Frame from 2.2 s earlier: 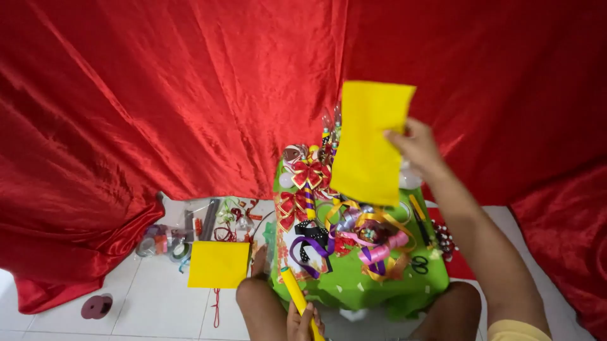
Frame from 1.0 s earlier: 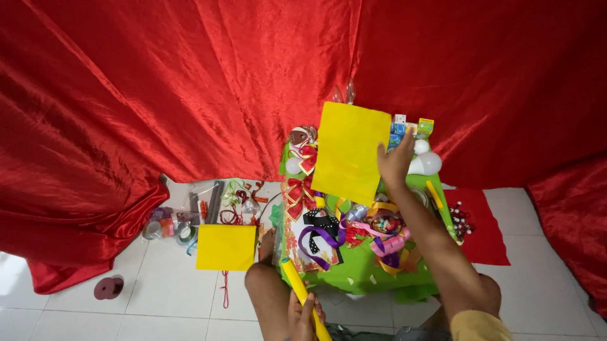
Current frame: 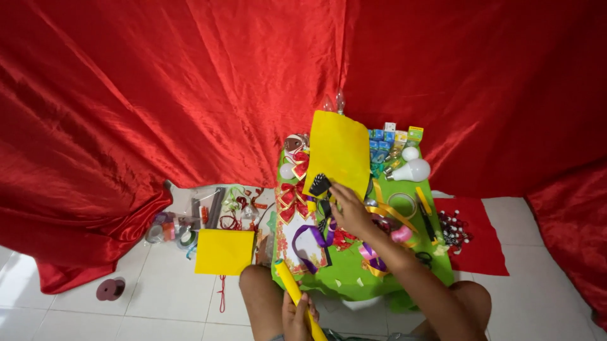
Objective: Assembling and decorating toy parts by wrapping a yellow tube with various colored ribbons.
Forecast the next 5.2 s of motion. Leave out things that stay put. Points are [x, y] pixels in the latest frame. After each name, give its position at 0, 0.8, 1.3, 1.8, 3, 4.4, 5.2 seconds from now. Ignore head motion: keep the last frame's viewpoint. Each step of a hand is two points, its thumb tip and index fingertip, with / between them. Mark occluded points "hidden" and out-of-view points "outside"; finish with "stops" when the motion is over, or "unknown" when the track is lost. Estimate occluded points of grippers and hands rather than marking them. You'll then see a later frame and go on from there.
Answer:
yellow tube: [301, 302] [314, 312] [301, 310] [344, 274] [337, 220] [312, 217] [329, 235]
black polka-dot ribbon: [321, 192] [346, 227] [369, 256] [373, 268] [409, 210] [431, 221] [393, 269]
left hand: [304, 296]/[300, 283] [316, 299]/[312, 285] [303, 298]/[297, 279] [369, 277]/[352, 251] [343, 235]/[340, 217] [315, 231]/[310, 213] [348, 235]/[344, 221]
right hand: [332, 204]/[328, 185] [362, 223]/[357, 217] [372, 240]/[364, 230] [381, 259]/[376, 253] [492, 192]/[479, 195] [582, 234]/[572, 214] [452, 204]/[446, 195]

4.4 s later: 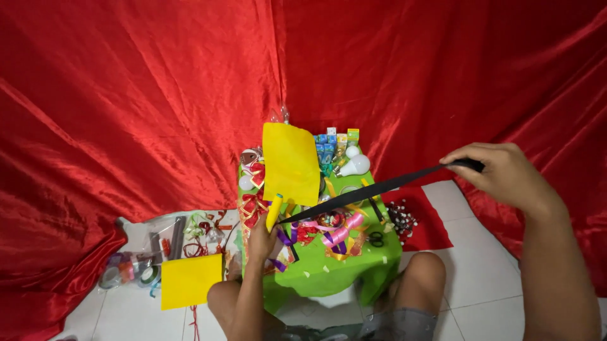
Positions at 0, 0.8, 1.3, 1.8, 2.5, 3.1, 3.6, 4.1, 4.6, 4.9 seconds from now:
yellow tube: [272, 216] [287, 224] [300, 237] [285, 236] [288, 223] [231, 217] [228, 214] [263, 211] [271, 223] [276, 227]
black polka-dot ribbon: [365, 192] [345, 235] [353, 204] [334, 210] [307, 212] [281, 194] [275, 189] [267, 167] [280, 184] [283, 213]
left hand: [277, 228]/[270, 213] [303, 221]/[299, 209] [304, 220]/[302, 213] [293, 221]/[293, 218] [302, 217]/[296, 209] [233, 202]/[225, 202] [231, 198]/[222, 199] [283, 215]/[276, 208] [287, 216]/[275, 214] [290, 228]/[282, 223]
right hand: [456, 171]/[446, 158] [375, 172]/[370, 167] [353, 186]/[349, 180] [328, 199]/[328, 197] [313, 227]/[314, 227] [329, 216]/[335, 223] [332, 201]/[332, 198] [284, 179]/[277, 174] [313, 176]/[316, 170] [292, 236]/[290, 198]

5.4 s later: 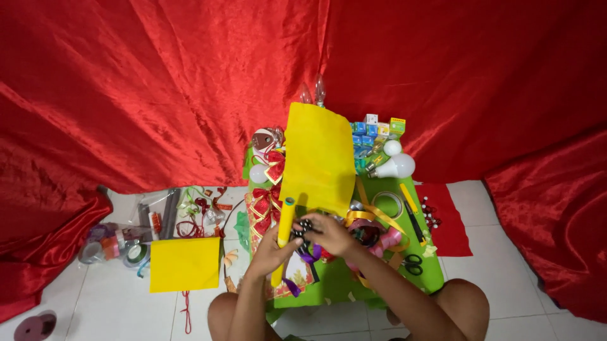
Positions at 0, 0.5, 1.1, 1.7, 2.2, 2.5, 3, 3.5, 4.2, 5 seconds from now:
yellow tube: [283, 241] [259, 231] [268, 234] [300, 251] [286, 244] [269, 244] [311, 252] [305, 239] [312, 287] [307, 295]
black polka-dot ribbon: [302, 230] [278, 217] [271, 220] stops
purple ribbon: [305, 256] [305, 256] [293, 250] [311, 259] [336, 234] [339, 227] [373, 216] [374, 209] [388, 230] [389, 227]
left hand: [302, 243]/[302, 229] [271, 216]/[266, 211] [284, 223]/[282, 214] [319, 261]/[325, 242] [303, 245]/[305, 234] [286, 242]/[286, 230] [329, 262]/[330, 246] [324, 248]/[324, 233] [317, 306]/[328, 283] [313, 302]/[324, 290]
right hand: [305, 239]/[300, 220] [298, 228]/[294, 204] [306, 255]/[300, 242] [338, 248]/[336, 241] [393, 219]/[394, 213] [399, 216]/[399, 211] [349, 262]/[342, 235] [335, 251]/[331, 245] [407, 209]/[407, 212] [402, 209]/[400, 208]

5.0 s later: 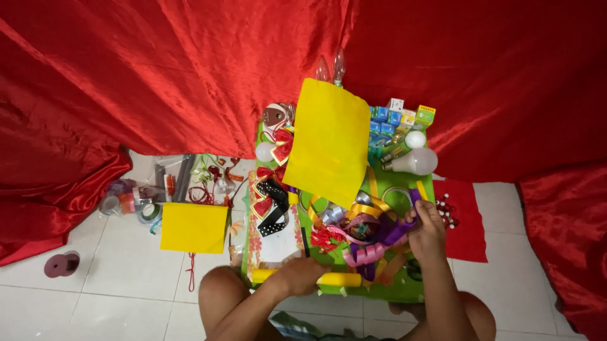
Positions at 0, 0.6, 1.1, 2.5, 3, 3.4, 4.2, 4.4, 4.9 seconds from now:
yellow tube: [306, 278] [306, 248] [308, 239] [312, 240] [312, 240] [312, 238] [304, 236] [308, 240] [315, 246]
purple ribbon: [398, 227] [389, 227] [360, 231] [364, 231] [363, 231] [363, 230] [358, 227] [351, 236] [348, 235]
left hand: [311, 286]/[324, 275] [318, 261]/[323, 249] [327, 242]/[325, 233] [331, 245]/[331, 230] [330, 244]/[331, 228] [330, 244]/[330, 228] [327, 237]/[321, 230] [331, 244]/[323, 237] [336, 244]/[328, 237]
right hand: [420, 205]/[418, 204] [405, 207]/[403, 209] [347, 234]/[344, 231] [341, 245]/[337, 241] [341, 246]/[336, 241] [343, 244]/[338, 239] [347, 242]/[350, 237] [345, 245]/[347, 244] [345, 246]/[346, 245]

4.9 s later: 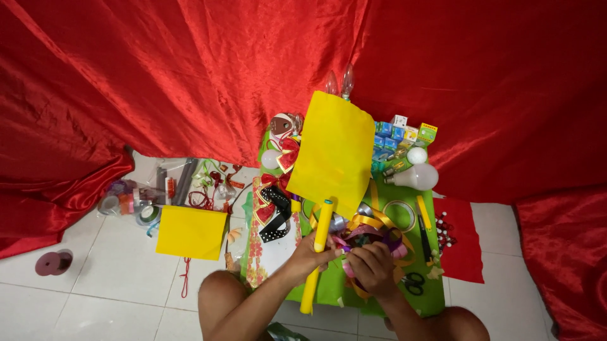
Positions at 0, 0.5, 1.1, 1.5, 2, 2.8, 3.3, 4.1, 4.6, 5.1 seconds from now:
purple ribbon: [351, 245] [352, 246] [353, 243] [350, 245] [354, 253] [352, 258] stops

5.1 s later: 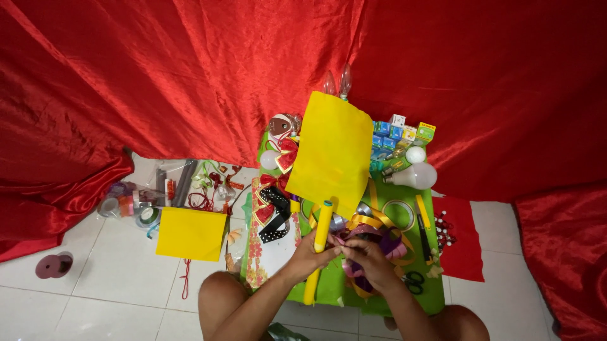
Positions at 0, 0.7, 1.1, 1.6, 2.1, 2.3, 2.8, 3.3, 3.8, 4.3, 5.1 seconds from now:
yellow tube: [319, 252] [318, 252] [319, 252] [316, 249] [319, 240] [324, 224] [335, 220] [338, 225] [337, 228] [338, 230] [350, 234]
purple ribbon: [350, 256] [350, 256] [351, 258] [348, 256] [359, 260] [355, 244] [364, 237] [363, 229] [368, 239] [366, 242] [383, 233]
left hand: [338, 252]/[333, 245] [338, 250]/[331, 245] [339, 251]/[331, 245] [338, 250]/[327, 245] [339, 236]/[330, 232] [346, 222]/[335, 216] [354, 220]/[345, 212] [353, 217]/[347, 212] [355, 221]/[343, 215] [353, 222]/[343, 216] [352, 217]/[362, 220]
right hand: [346, 252]/[341, 249] [349, 250]/[345, 248] [348, 250]/[345, 250] [346, 253]/[344, 249] [347, 242]/[345, 233] [351, 229]/[347, 219] [362, 221]/[355, 215] [365, 218]/[360, 219] [364, 220]/[358, 223] [360, 223]/[358, 225] [384, 216]/[378, 217]

